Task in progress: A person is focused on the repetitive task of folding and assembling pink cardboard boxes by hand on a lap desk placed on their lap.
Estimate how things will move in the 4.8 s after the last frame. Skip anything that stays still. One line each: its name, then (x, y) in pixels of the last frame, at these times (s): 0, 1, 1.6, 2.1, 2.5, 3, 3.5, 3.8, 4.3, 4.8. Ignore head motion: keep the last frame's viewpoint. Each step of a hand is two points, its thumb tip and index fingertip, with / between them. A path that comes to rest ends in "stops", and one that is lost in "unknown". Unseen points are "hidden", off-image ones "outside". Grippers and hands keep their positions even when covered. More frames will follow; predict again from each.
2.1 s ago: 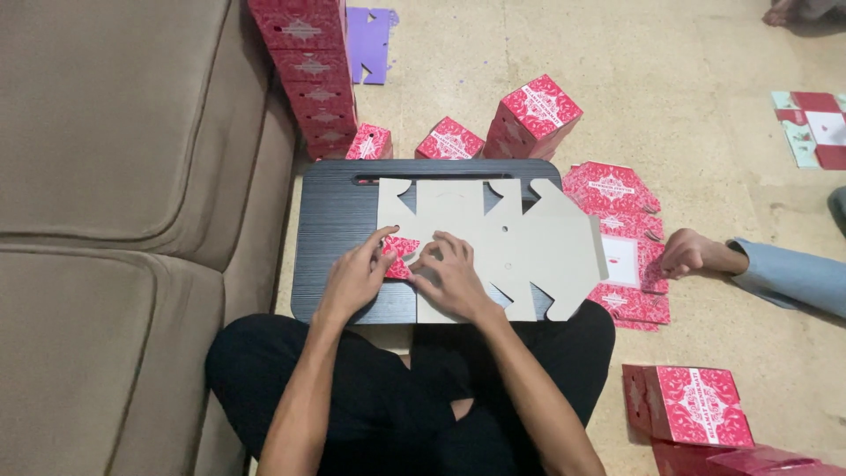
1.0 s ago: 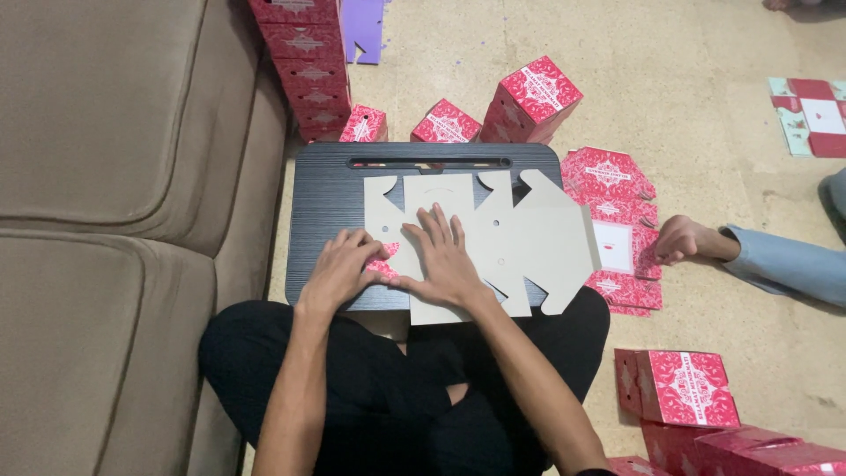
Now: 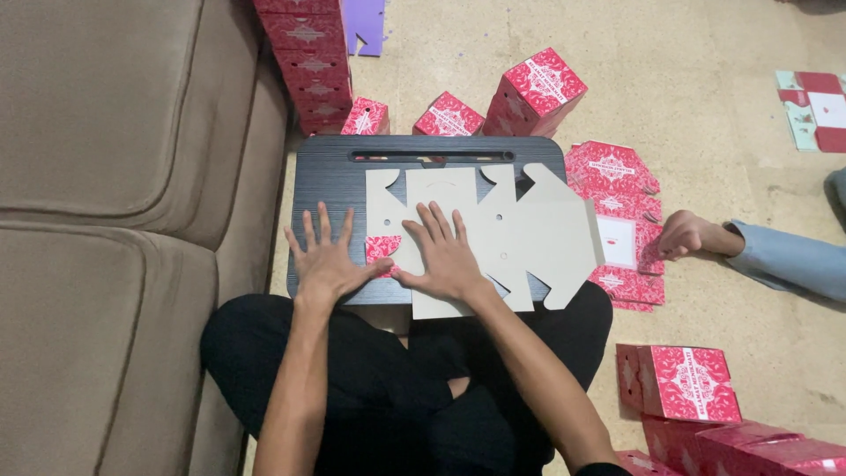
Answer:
left hand: (397, 268)/(350, 211) (382, 278)/(351, 211) (352, 225)/(349, 210) (384, 187)/(382, 167) (379, 224)/(387, 206) (374, 243)/(383, 202) (384, 226)/(371, 213) (372, 231)/(359, 212) (373, 236)/(379, 201) (394, 252)/(380, 219)
right hand: (387, 273)/(403, 222) (395, 269)/(411, 220) (407, 259)/(410, 224) (381, 275)/(404, 215) (380, 276)/(398, 210) (381, 238)/(385, 210) (385, 231)/(394, 221) (389, 227)/(396, 221) (396, 223)/(396, 212) (394, 225)/(396, 213)

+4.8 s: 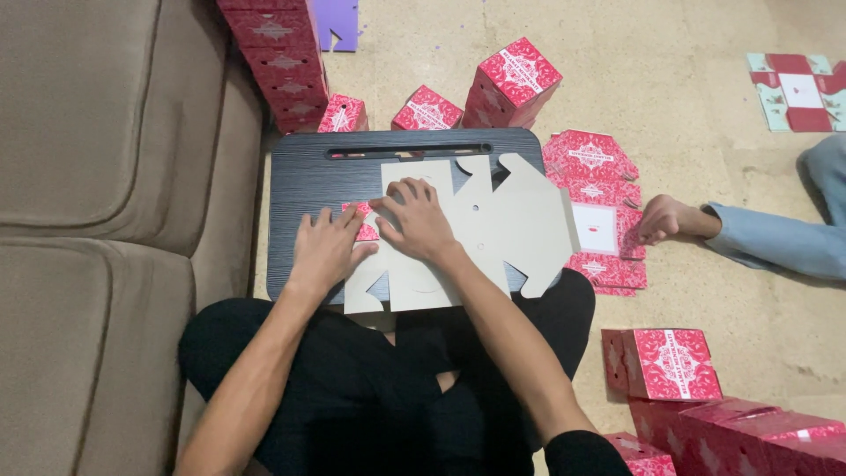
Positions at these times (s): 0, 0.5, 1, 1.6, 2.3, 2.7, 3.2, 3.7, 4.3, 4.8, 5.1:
pink patterned cardboard box: (460, 231) (460, 231) (459, 233) (465, 230) (444, 232) (443, 230) (444, 224) (441, 221) (448, 210) stops
left hand: (377, 248)/(362, 217) (395, 258)/(357, 218) (388, 251)/(358, 218) (376, 255)/(357, 216) (387, 244)/(362, 228) (397, 228)/(372, 208) (416, 297)/(428, 265) (409, 251)/(407, 228) (419, 245)/(406, 221) (419, 246)/(406, 220) (414, 242)/(402, 215)
right hand: (376, 222)/(377, 210) (380, 212)/(389, 216) (367, 227)/(366, 215) (390, 203)/(385, 210) (473, 320)/(468, 272) (478, 280)/(473, 272) (477, 235)/(482, 252) (482, 266)/(480, 265) (470, 261)/(456, 254) (456, 246)/(453, 215) (452, 246)/(453, 214)

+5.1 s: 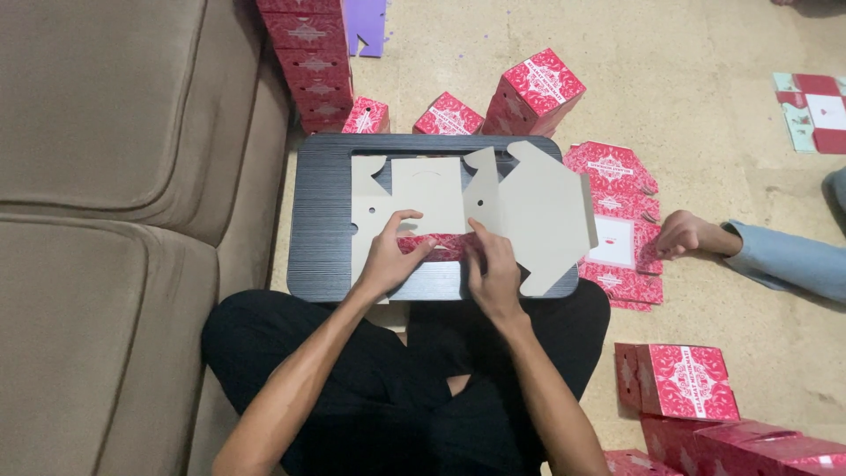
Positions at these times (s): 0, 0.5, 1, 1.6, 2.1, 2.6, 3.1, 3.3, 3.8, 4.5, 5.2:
left hand: (433, 244)/(421, 216) (428, 245)/(424, 218) (431, 245)/(432, 227) (433, 251)/(431, 229) (431, 249)/(430, 230) (431, 249)/(429, 231) (440, 248)/(435, 239) (440, 248)/(434, 245) (442, 247)/(437, 242) (368, 311)/(390, 246) (408, 234)/(397, 203)
right hand: (470, 250)/(473, 219) (469, 244)/(485, 216) (466, 242)/(464, 218) (455, 250)/(440, 227) (460, 241)/(456, 220) (445, 248)/(432, 228) (453, 248)/(447, 216) (451, 247)/(450, 216) (452, 264)/(437, 231) (479, 248)/(458, 221) (469, 232)/(465, 221)

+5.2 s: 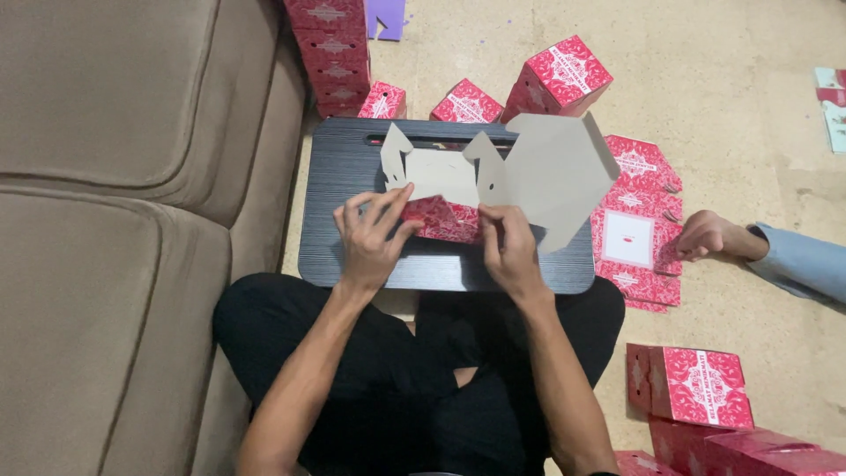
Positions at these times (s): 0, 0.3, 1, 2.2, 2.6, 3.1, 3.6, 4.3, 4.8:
pink patterned cardboard box: (476, 189) (475, 192) (477, 193) (448, 221) (443, 217) (440, 228) (443, 219) (425, 202) (428, 199)
left hand: (421, 221)/(412, 190) (427, 227)/(424, 199) (441, 238)/(444, 225) (418, 247)/(423, 246) (438, 283)/(450, 258) (453, 298)/(467, 271) (433, 255)/(449, 248) (419, 243)/(425, 222) (444, 269)/(437, 236)
right hand: (484, 223)/(480, 210) (479, 228)/(475, 219) (463, 242)/(459, 236) (469, 260)/(452, 244) (484, 214)/(497, 182) (483, 212)/(492, 185) (489, 211)/(512, 195) (435, 290)/(447, 271) (455, 289)/(455, 252)

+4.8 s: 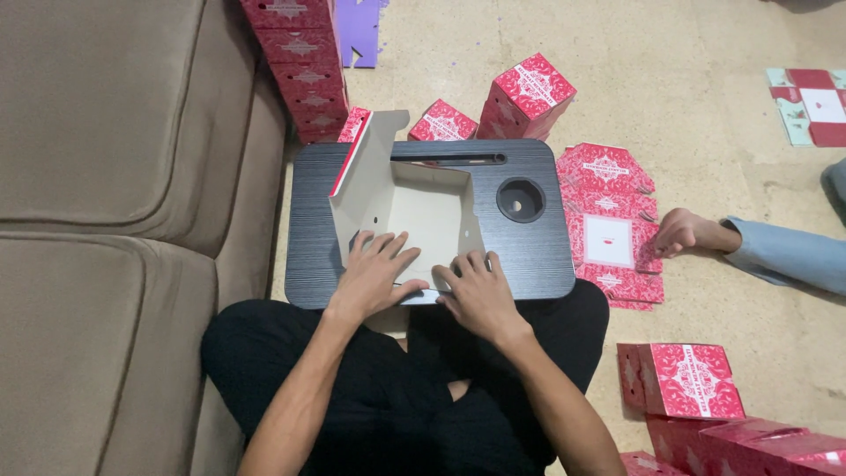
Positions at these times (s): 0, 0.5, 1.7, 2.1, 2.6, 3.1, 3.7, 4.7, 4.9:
left hand: (428, 285)/(420, 252) (419, 290)/(419, 251) (411, 258)/(410, 255) (422, 247)/(411, 248) (420, 251)/(405, 259) (425, 252)/(413, 258) (412, 247)/(415, 245) (408, 243)/(419, 238) (412, 250)/(415, 252)
right hand: (441, 304)/(438, 268) (442, 291)/(440, 273) (456, 266)/(448, 261) (470, 243)/(465, 238) (452, 253)/(450, 228) (445, 255)/(441, 231) (452, 233)/(449, 206) (450, 238)/(450, 215) (457, 234)/(463, 212)

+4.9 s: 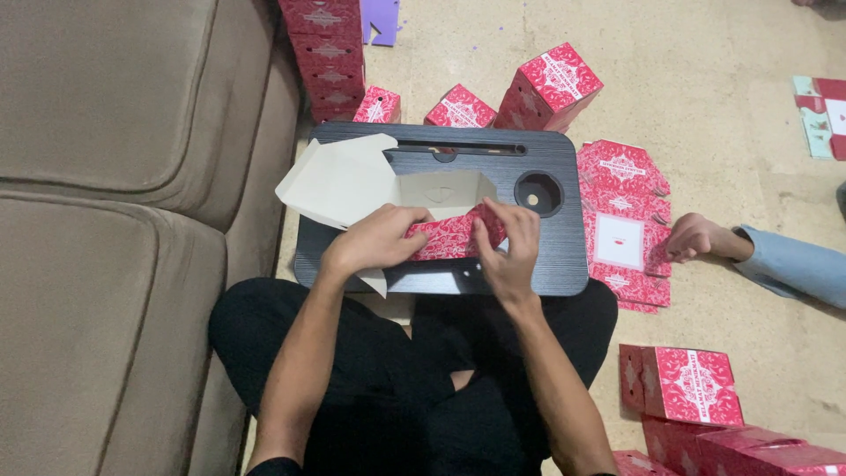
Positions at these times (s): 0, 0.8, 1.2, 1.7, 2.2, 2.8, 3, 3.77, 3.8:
pink patterned cardboard box: (415, 200) (409, 205) (406, 205) (411, 201) (413, 196) (432, 212) (459, 205) stops
left hand: (432, 234)/(433, 237) (436, 238)/(438, 243) (441, 247)/(442, 240) (445, 251)/(439, 255) (463, 249)/(467, 232) (486, 304)/(497, 301) (453, 283)/(460, 277) (441, 198)/(428, 199) (440, 197)/(427, 199)
right hand: (476, 221)/(485, 199) (475, 237)/(455, 225) (474, 244)/(453, 220) (481, 248)/(458, 228) (469, 246)/(467, 243) (486, 233)/(479, 226) (508, 215)/(497, 209) (500, 213)/(490, 199) (499, 213)/(489, 198)

